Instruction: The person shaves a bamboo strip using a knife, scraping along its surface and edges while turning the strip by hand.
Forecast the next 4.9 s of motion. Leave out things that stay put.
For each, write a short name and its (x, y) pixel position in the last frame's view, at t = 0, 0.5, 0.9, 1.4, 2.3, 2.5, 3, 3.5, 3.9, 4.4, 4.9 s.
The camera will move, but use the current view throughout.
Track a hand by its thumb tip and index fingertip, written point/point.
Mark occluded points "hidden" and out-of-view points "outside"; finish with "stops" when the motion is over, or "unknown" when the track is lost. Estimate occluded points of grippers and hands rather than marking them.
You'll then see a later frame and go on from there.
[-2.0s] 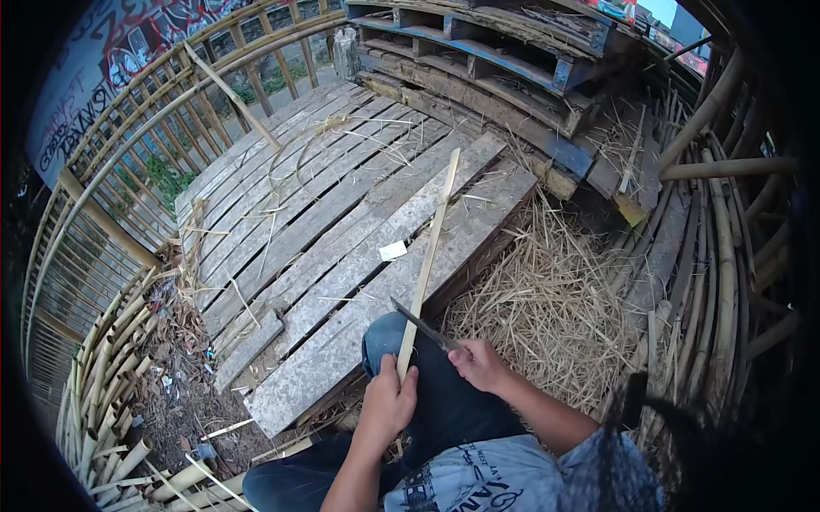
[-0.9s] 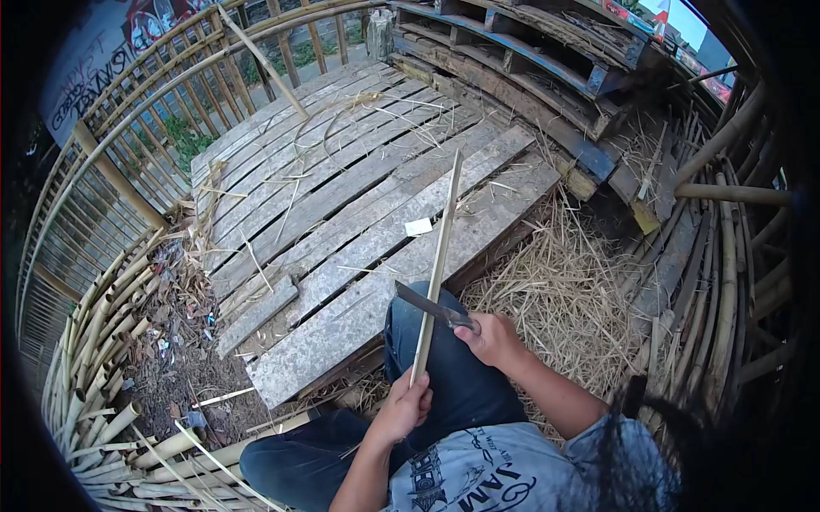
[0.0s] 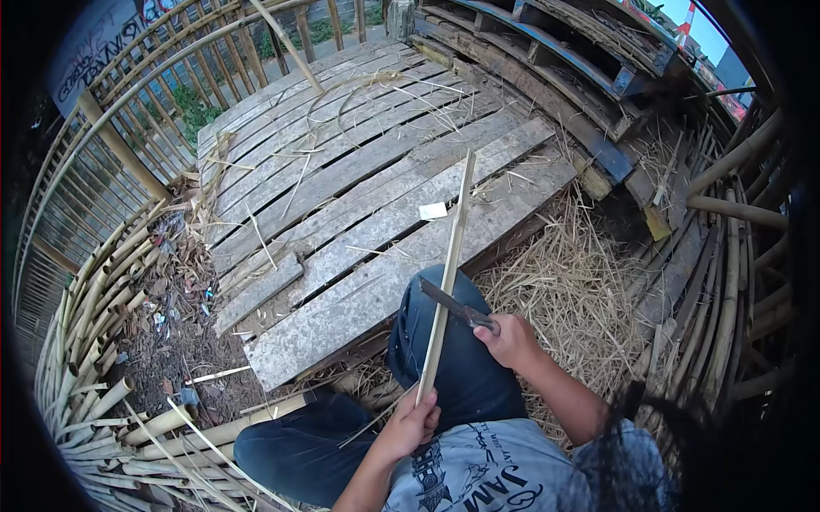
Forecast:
long flat bamboo strip: (448, 278) (433, 313) (412, 368) (469, 268) (455, 293) (436, 329) (471, 269) (451, 320) (424, 364) (451, 274) (451, 307)
broad-bladed metal knife: (457, 308) (448, 319) (459, 302) (459, 324) (464, 306) (465, 298) (461, 315) (462, 300) (465, 298) (459, 327) (466, 304)
left hand: (434, 393)/(435, 403) (417, 440)/(418, 444) (378, 489)/(380, 495) (450, 367)/(448, 378) (427, 408)/(433, 417) (398, 452)/(403, 458) (450, 375)/(451, 385) (420, 438)/(423, 446) (381, 490)/(378, 473) (421, 393)/(420, 404) (419, 429)/(419, 433)
right hand: (470, 331)/(492, 338) (463, 340)/(487, 341) (469, 327)/(490, 336) (472, 348)/(494, 342) (470, 330)/(492, 335) (472, 324)/(490, 330) (471, 339)/(494, 338) (470, 326)/(489, 331) (474, 318)/(489, 326) (473, 343)/(496, 335) (473, 332)/(492, 330)

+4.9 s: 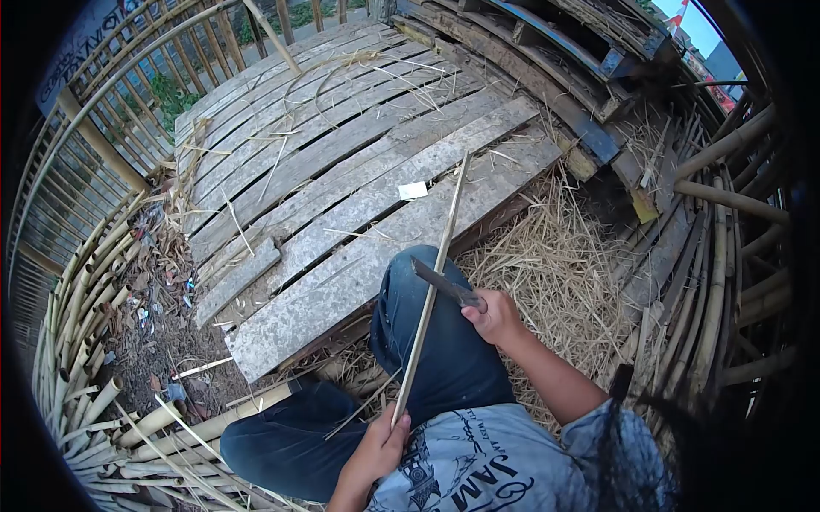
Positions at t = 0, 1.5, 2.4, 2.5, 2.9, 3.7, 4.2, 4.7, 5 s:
long flat bamboo strip: (433, 289) (442, 290) (430, 298) (436, 296) (439, 293) (441, 295) (450, 269) (446, 227) (441, 232)
broad-bladed metal knife: (448, 287) (435, 336) (463, 271) (454, 289) (449, 329) (452, 332) (446, 311) (436, 305) (434, 301)
left hand: (404, 418)/(404, 423) (412, 414)/(411, 420) (385, 421)/(384, 408) (390, 419)/(390, 408) (396, 420)/(398, 418) (400, 421)/(397, 432) (411, 393)/(408, 403) (423, 347)/(418, 363) (424, 346)/(419, 363)
right hand: (457, 316)/(477, 313) (460, 343)/(484, 320) (478, 307)/(497, 295) (477, 315)/(495, 302) (478, 325)/(498, 303) (482, 317)/(502, 292) (466, 340)/(486, 323) (454, 329)/(482, 324) (452, 324)/(483, 322)

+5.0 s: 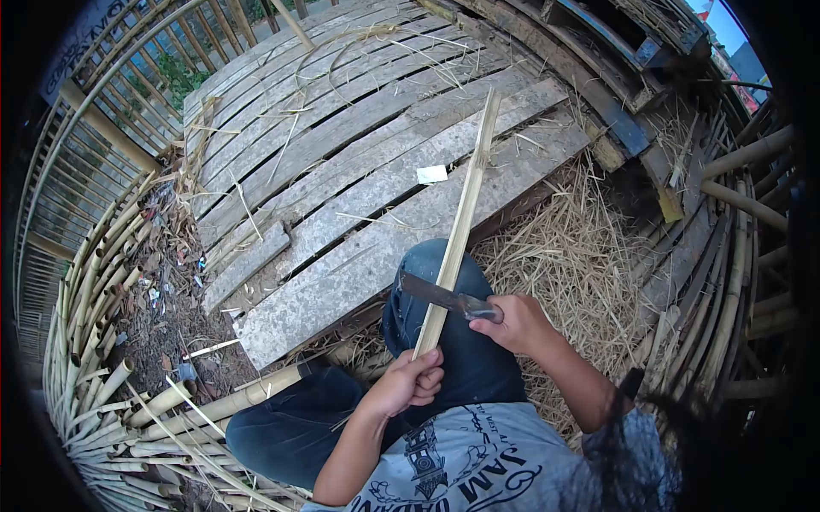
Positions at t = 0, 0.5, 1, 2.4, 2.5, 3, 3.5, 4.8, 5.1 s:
long flat bamboo strip: (461, 227) (448, 268) (434, 305) (423, 334) (410, 339) (455, 302) (445, 323) (446, 319) (447, 288)
broad-bladed metal knife: (450, 300) (452, 292) (449, 298) (477, 253) (478, 251) (466, 288) (461, 294) (460, 318) (448, 314)
left hand: (436, 350)/(430, 367) (424, 395)/(422, 411) (401, 438)/(401, 454) (380, 464)/(378, 480) (373, 466)/(374, 480) (407, 429)/(403, 446) (393, 453)/(395, 467) (395, 449)/(394, 465) (407, 405)/(403, 417)
right hand: (468, 327)/(500, 325) (464, 322)/(492, 321) (461, 326)/(489, 322) (478, 287)/(496, 293) (482, 280)/(496, 289) (473, 320)/(503, 321) (465, 322)/(494, 321) (483, 319)/(507, 311) (468, 335)/(496, 326)

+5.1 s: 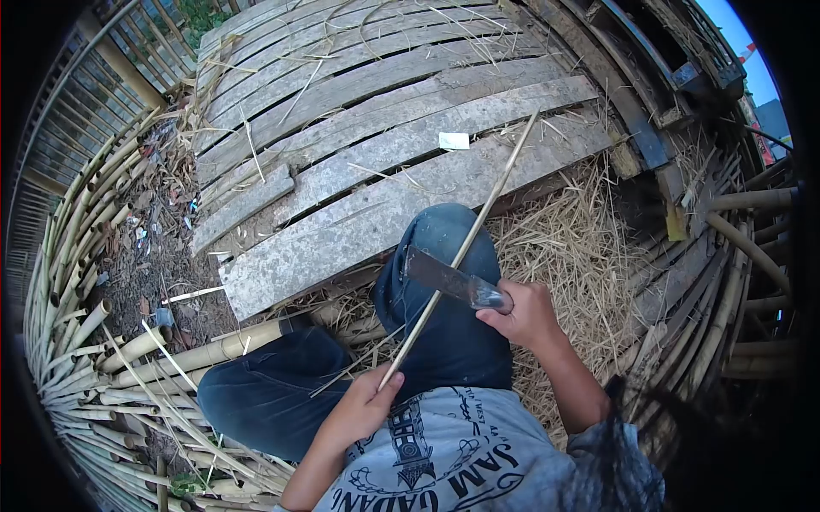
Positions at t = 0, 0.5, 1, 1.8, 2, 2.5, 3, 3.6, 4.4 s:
long flat bamboo strip: (460, 256) (484, 199) (475, 211) (475, 228) (470, 231) (456, 265) (433, 303) (437, 287) (441, 280)
broad-bladed metal knife: (457, 284) (444, 298) (446, 294) (467, 277) (461, 284) (458, 278) (460, 270) (478, 255) (473, 257)
left hand: (401, 376)/(394, 389) (433, 327)/(426, 347) (433, 332)/(428, 357) (439, 335)/(432, 360) (430, 344)/(427, 366) (409, 387)/(408, 397) (373, 432)/(373, 444) (376, 423)/(370, 445) (377, 422)/(372, 443)
right hand: (476, 309)/(504, 304) (464, 327)/(499, 315) (459, 324)/(497, 313) (471, 308)/(503, 303) (465, 314)/(501, 304) (460, 311)/(499, 306) (462, 304)/(497, 304) (477, 309)/(508, 303) (491, 296)/(522, 288)

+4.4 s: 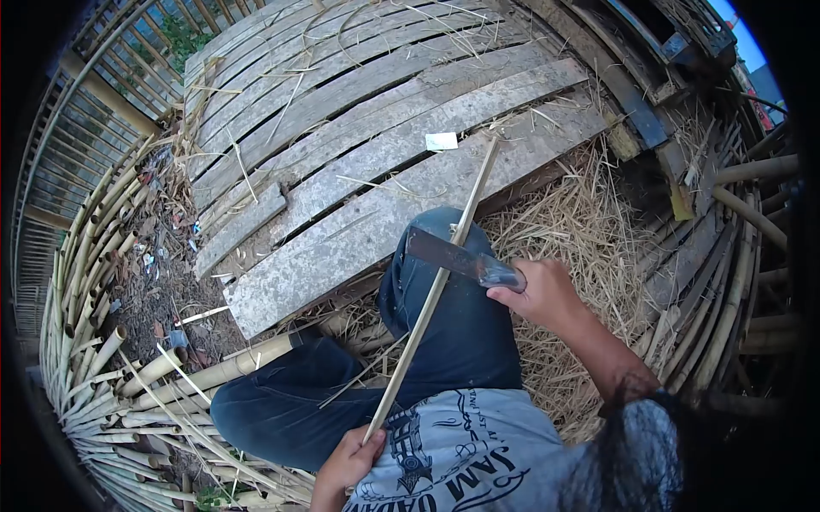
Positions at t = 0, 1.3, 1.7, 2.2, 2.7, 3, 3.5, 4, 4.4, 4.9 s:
long flat bamboo strip: (437, 287) (436, 272) (437, 272) (442, 269) (492, 214) (477, 238) (476, 245) (467, 232) (492, 203) (475, 185)
broad-bladed metal knife: (465, 262) (461, 260) (467, 247) (528, 192) (515, 222) (504, 215) (506, 206) (512, 200) (520, 213) (473, 253)
left hand: (382, 432)/(379, 452) (385, 415)/(380, 439) (384, 415)/(377, 438) (388, 405)/(377, 431) (483, 354)/(454, 346) (508, 444)/(477, 411) (544, 442)/(520, 406) (508, 377)/(473, 352) (477, 339)/(478, 343) (450, 310)/(433, 307)
right hand: (485, 302)/(519, 289) (482, 296)/(511, 280) (488, 278)/(518, 265) (524, 227)/(537, 242) (472, 270)/(488, 265) (463, 258)/(485, 255) (465, 258)/(485, 250) (470, 257)/(488, 247) (478, 256)/(496, 248) (488, 291)/(501, 296)

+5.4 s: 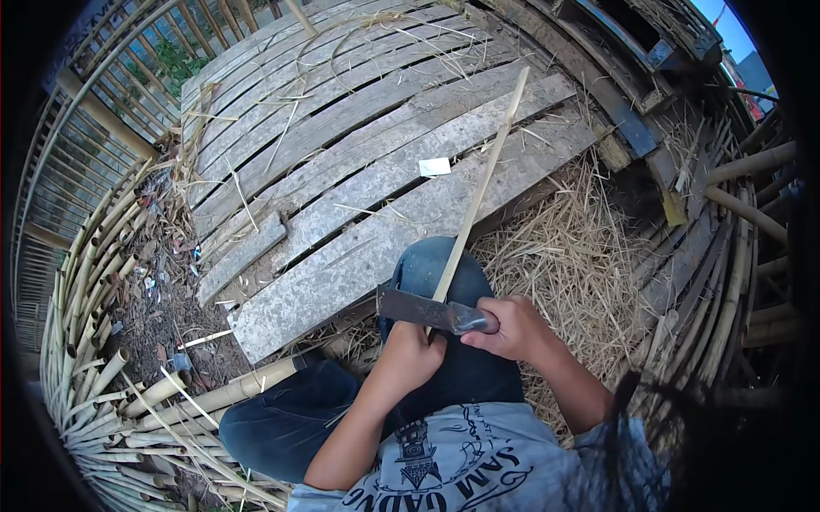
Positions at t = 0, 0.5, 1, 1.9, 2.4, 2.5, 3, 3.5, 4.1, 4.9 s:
long flat bamboo strip: (474, 205) (463, 220) (460, 211) (444, 221) (450, 238) (445, 252) (412, 328) (483, 246) (464, 288) (480, 232)
broad-bladed metal knife: (437, 314) (457, 268) (442, 306) (456, 281) (459, 287) (454, 290) (470, 261) (450, 318) (466, 277) (447, 320)
left hand: (441, 332)/(437, 308) (446, 354)/(430, 338) (452, 338)/(438, 312) (442, 353)/(428, 338) (440, 384)/(427, 374) (434, 399)/(419, 392) (380, 464)/(365, 465) (469, 385)/(448, 379) (425, 431)/(409, 425) (450, 381)/(435, 372)
right hand: (462, 338)/(494, 327) (467, 312)/(493, 312) (468, 333)/(498, 316) (470, 310)/(496, 304) (474, 317)/(501, 311) (473, 318)/(501, 313) (481, 294)/(502, 302) (473, 344)/(501, 331) (480, 308)/(499, 317) (475, 339)/(498, 330)

